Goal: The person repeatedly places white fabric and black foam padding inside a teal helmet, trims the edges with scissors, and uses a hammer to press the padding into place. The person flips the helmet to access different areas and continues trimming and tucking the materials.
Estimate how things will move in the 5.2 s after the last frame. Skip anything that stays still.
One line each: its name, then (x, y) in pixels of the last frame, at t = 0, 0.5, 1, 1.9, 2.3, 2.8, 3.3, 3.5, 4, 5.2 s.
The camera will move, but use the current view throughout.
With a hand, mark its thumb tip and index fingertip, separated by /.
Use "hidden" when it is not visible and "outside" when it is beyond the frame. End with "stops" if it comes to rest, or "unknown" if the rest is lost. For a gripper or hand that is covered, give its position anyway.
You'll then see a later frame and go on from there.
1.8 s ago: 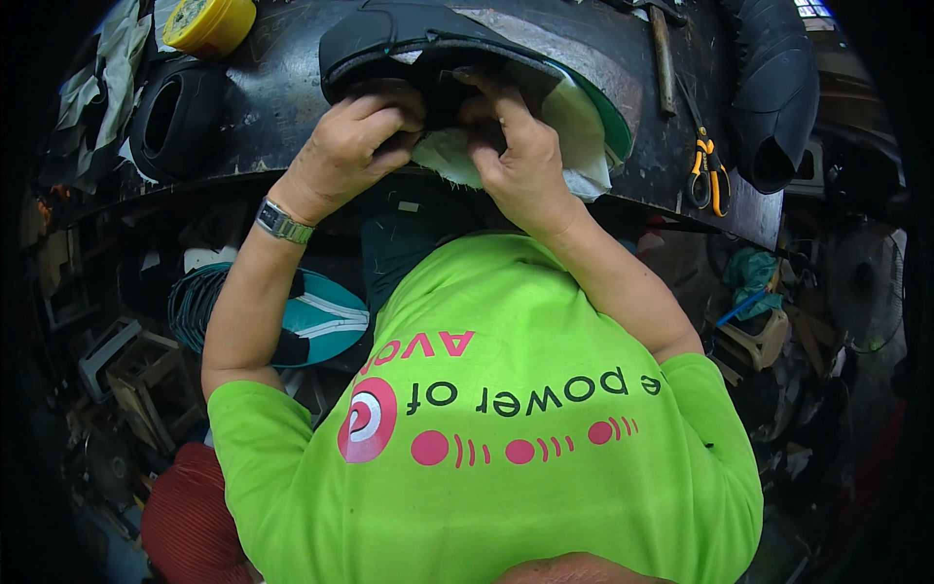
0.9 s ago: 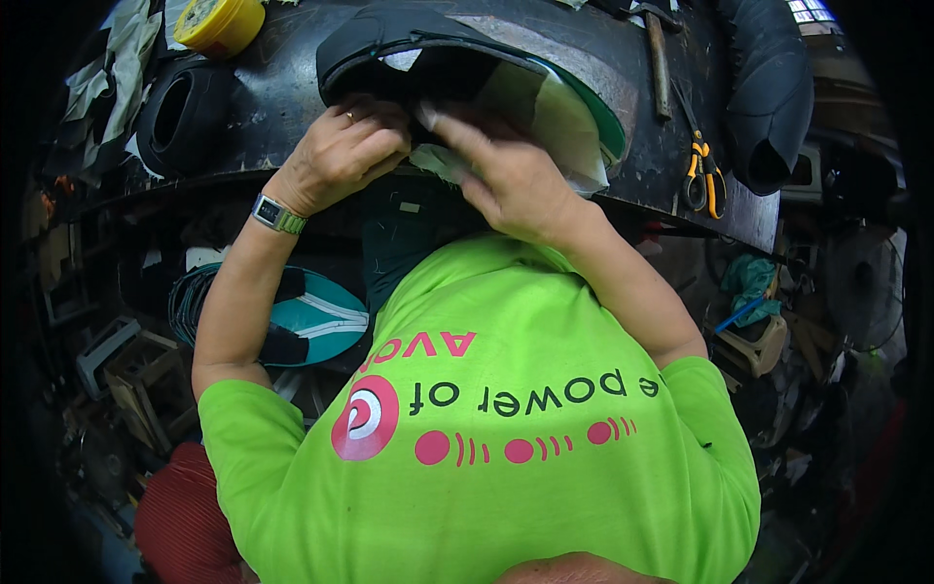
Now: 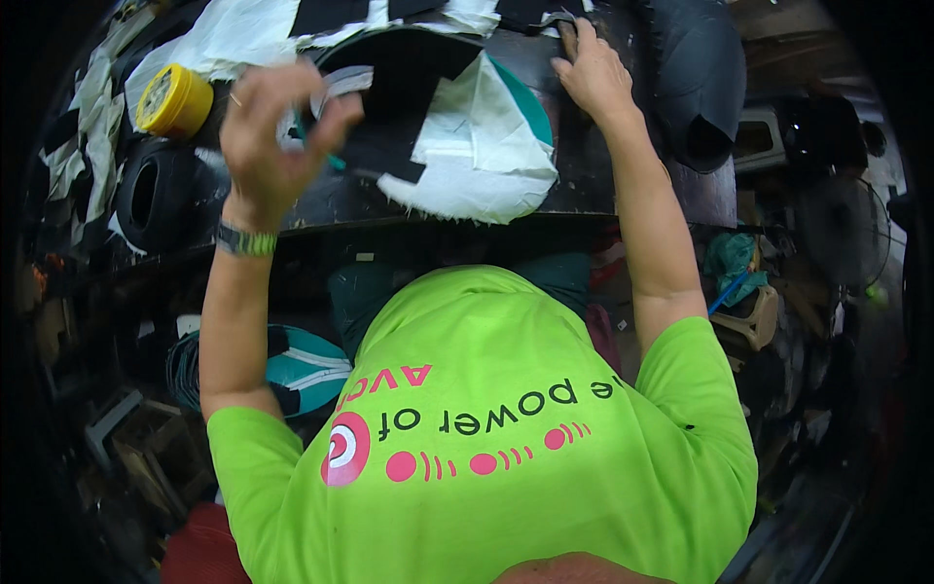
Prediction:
black and teal shell with white fabric lining: (430, 117) (443, 142) (458, 131) (443, 131) (428, 135) (427, 145) (435, 146) (434, 141) (431, 139) (419, 163)
claw hammer with wooden handle: (568, 39) (557, 62) (444, 179) (436, 86) (440, 61) (445, 78) (479, 91) (466, 68) (576, 89) (410, 130)
left hand: (356, 110)/(327, 78) (337, 121)/(376, 58) (346, 122)/(386, 61) (387, 64)/(403, 27) (380, 45)/(391, 28) (402, 32)/(394, 29) (426, 33)/(404, 38) (423, 34)/(405, 38) (394, 28)/(385, 23) (387, 65)/(399, 33)
right hand: (563, 53)/(575, 21) (541, 137)/(548, 68) (468, 228)/(445, 176) (458, 127)/(446, 76) (457, 111)/(454, 47) (473, 133)/(460, 73) (497, 136)/(491, 86) (483, 99)/(479, 54) (574, 151)/(583, 87) (441, 177)/(418, 123)

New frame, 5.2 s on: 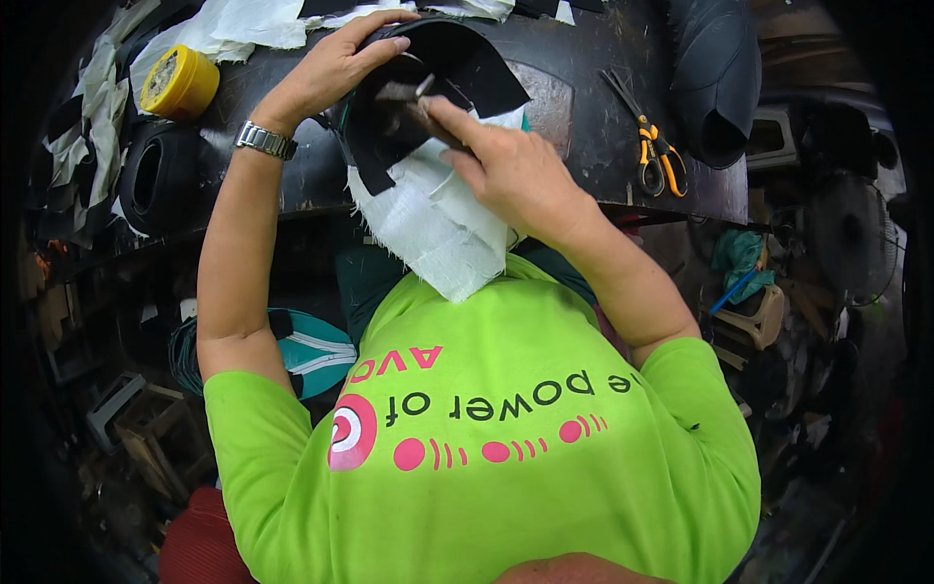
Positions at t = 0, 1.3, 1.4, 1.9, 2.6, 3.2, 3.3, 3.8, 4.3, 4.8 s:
black and teal shell with white fabric lining: (430, 146) (432, 99) (429, 99) (480, 185) (453, 146) (374, 147) (221, 168) (146, 179) (140, 178) (146, 170)
claw hammer with wooden handle: (423, 111) (601, 99) (616, 127) stops
left hand: (400, 46)/(412, 14) (454, 225)/(449, 192) (456, 223)/(452, 187) (264, 144)/(304, 60) (403, 148)/(359, 56) (302, 19)/(329, 24) (105, 130)/(130, 89) (176, 176)/(161, 151) (178, 174)/(149, 158) (186, 149)/(162, 126)
right hand: (453, 160)/(431, 105) (563, 127)/(572, 89) (559, 126)/(565, 89) (578, 118)/(608, 45) (542, 138)/(559, 73) (569, 190)/(545, 177) (575, 188)/(545, 155) (493, 194)/(477, 179) (487, 188)/(475, 173) (482, 189)/(469, 162)

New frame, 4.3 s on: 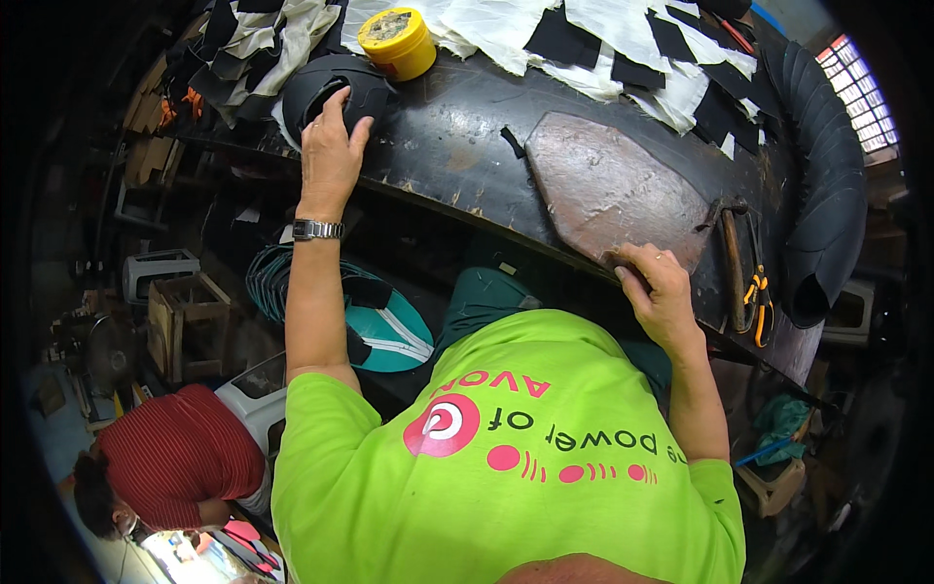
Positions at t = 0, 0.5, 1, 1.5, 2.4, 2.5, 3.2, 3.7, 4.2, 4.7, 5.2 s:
scissors with orange and black handles: (759, 283) (759, 283) (759, 283) (759, 283) (759, 283) (755, 280) (757, 285) (753, 313) (683, 319) (680, 340) (650, 328)
black and teal shell with white seam tape: (820, 266) (820, 266) (820, 266) (813, 273) (621, 219) (631, 224) (655, 197) (663, 193) (663, 200) (649, 212) (646, 216)
left hand: (365, 119)/(346, 88) (384, 102)/(371, 69) (584, 247)/(595, 240) (633, 252)/(659, 248) (590, 162)/(578, 117) (586, 179)/(573, 113) (598, 238)/(617, 226) (642, 206)/(660, 220) (657, 234)/(655, 223) (656, 238)/(658, 232) (659, 243)/(664, 241)
right hand: (622, 271)/(619, 254) (620, 270)/(620, 243) (732, 300)/(752, 273) (782, 314)/(792, 306) (748, 256)/(765, 233) (750, 296)/(766, 273) (759, 315)/(772, 286) (737, 342)/(750, 307) (674, 345)/(677, 318) (660, 377)/(685, 341) (628, 371)/(665, 336)

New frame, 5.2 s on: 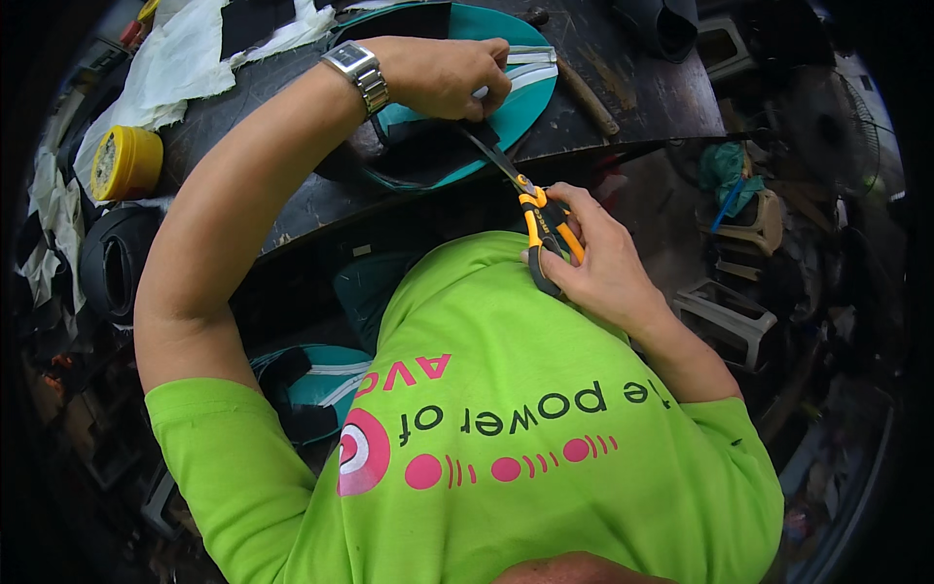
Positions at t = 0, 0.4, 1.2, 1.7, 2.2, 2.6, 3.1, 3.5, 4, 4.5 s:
scissors with orange and black handles: (530, 197) (522, 204) (539, 170) (524, 189) (523, 183) (519, 169) (494, 125) (501, 133) (497, 141) (518, 151)
black and teal shell with white seam tape: (441, 99) (446, 102) (363, 108) (359, 101) (361, 97) (355, 98) (361, 94) (365, 96) (374, 95) (390, 101)
left hand: (476, 113)/(480, 107) (486, 111)/(484, 110) (308, 171)/(323, 156) (405, 136)/(407, 106) (403, 117)/(403, 105) (394, 129)/(395, 111) (395, 150)/(402, 131) (398, 159)/(404, 134) (352, 227)/(335, 220) (309, 137)/(334, 117)
right hand: (542, 252)/(552, 192) (537, 248)/(538, 207) (560, 205)/(545, 174) (580, 201)/(536, 192) (583, 185)/(528, 188) (591, 170)/(519, 180) (560, 127)/(507, 155) (550, 148)/(514, 155) (545, 179)/(514, 142) (565, 184)/(534, 146)

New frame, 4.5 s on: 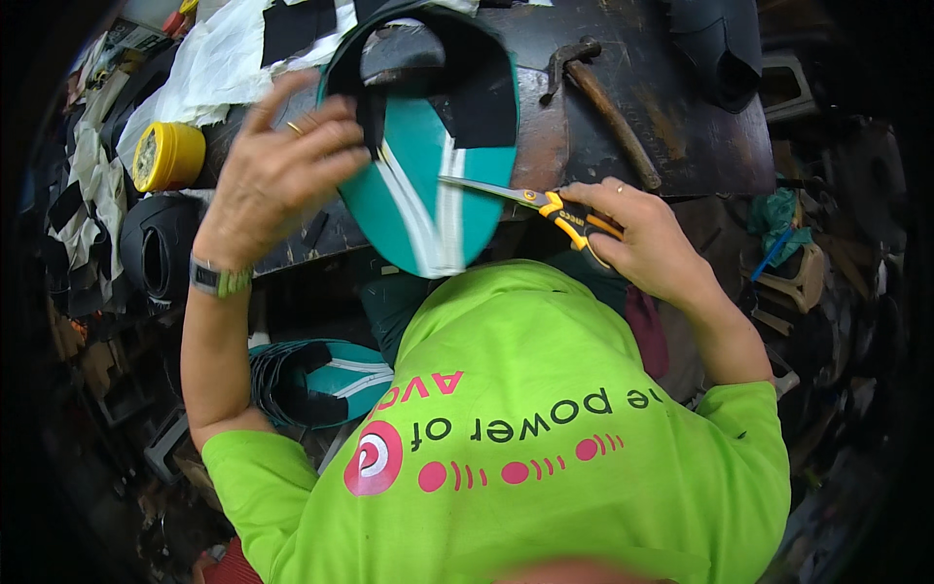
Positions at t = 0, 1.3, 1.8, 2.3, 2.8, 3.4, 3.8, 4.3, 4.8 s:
scissors with orange and black handles: (546, 203) (586, 146) (560, 136) (571, 143) (602, 188) (572, 216) (568, 215) (567, 214) (565, 249)
black and teal shell with white seam tape: (423, 134) (455, 181) (458, 178) (455, 184) (486, 131) (479, 133) (476, 130) stops
left hand: (340, 166)/(363, 151) (427, 123)/(433, 105) (436, 116)/(439, 104) (460, 153)/(460, 103) (406, 206)/(414, 187) (435, 197)/(439, 183) (431, 169)/(428, 151) (425, 180)/(430, 164) (428, 167)/(426, 148)
right hand: (595, 235)/(568, 192) (626, 175)/(600, 130) (603, 156)/(567, 117) (616, 163)/(582, 126) (621, 240)/(611, 193) (585, 256)/(577, 222) (580, 257)/(573, 221) (578, 257)/(571, 220) (601, 275)/(565, 250)

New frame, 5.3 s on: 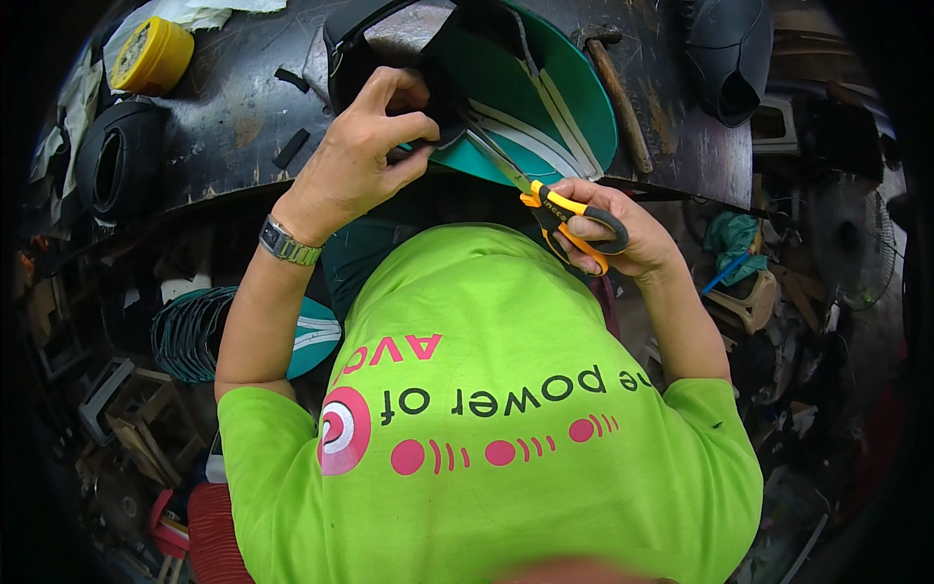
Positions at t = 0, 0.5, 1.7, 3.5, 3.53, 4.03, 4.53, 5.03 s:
scissors with orange and black handles: (536, 194) (540, 190) (655, 74) stops
black and teal shell with white seam tape: (470, 82) (472, 81) (474, 23) stops
black foam pad with white fabric: hidden hidden outside hidden hidden (500, 176) (477, 140) (464, 89)
left hand: (422, 150)/(430, 133) (425, 151)/(431, 133) outside unknown
right hand: (568, 221)/(540, 202) (560, 224)/(547, 196) outside outside outside (546, 51)/outside (541, 145)/(567, 57) (516, 73)/outside

